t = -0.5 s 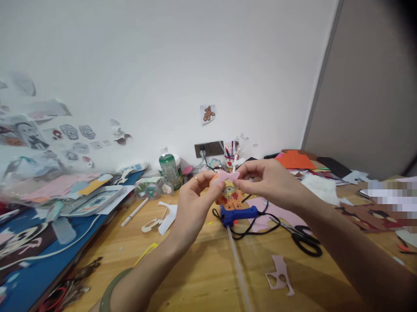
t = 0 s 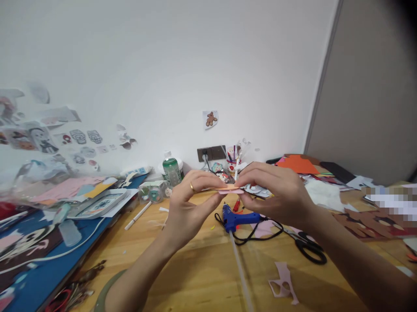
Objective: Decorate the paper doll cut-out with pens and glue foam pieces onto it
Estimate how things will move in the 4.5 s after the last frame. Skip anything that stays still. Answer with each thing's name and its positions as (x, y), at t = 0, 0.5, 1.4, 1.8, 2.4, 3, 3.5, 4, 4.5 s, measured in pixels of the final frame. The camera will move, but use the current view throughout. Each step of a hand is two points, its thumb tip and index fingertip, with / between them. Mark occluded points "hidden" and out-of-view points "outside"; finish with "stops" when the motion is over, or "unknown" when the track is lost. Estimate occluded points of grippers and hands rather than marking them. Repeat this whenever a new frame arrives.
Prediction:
paper doll cut-out with pink foam piece: (230, 189) (230, 187) (206, 176) (211, 180) (207, 176) (202, 170) (206, 173) stops
blue hot glue gun: (237, 219) (237, 219) (230, 221) (230, 221) (233, 200) (298, 193) (282, 191) stops
left hand: (223, 193)/(228, 188) (218, 193)/(227, 191) (207, 181)/(209, 170) (207, 173)/(205, 171) (204, 172)/(200, 174) (200, 177)/(201, 174) (204, 179)/(206, 175) stops
right hand: (244, 188)/(236, 190) (246, 190)/(238, 193) (241, 220)/(233, 215) (243, 215)/(237, 214) (247, 198)/(241, 194) (269, 203)/(268, 204) (263, 205)/(276, 218) (265, 205)/(274, 217) (266, 204)/(280, 219)

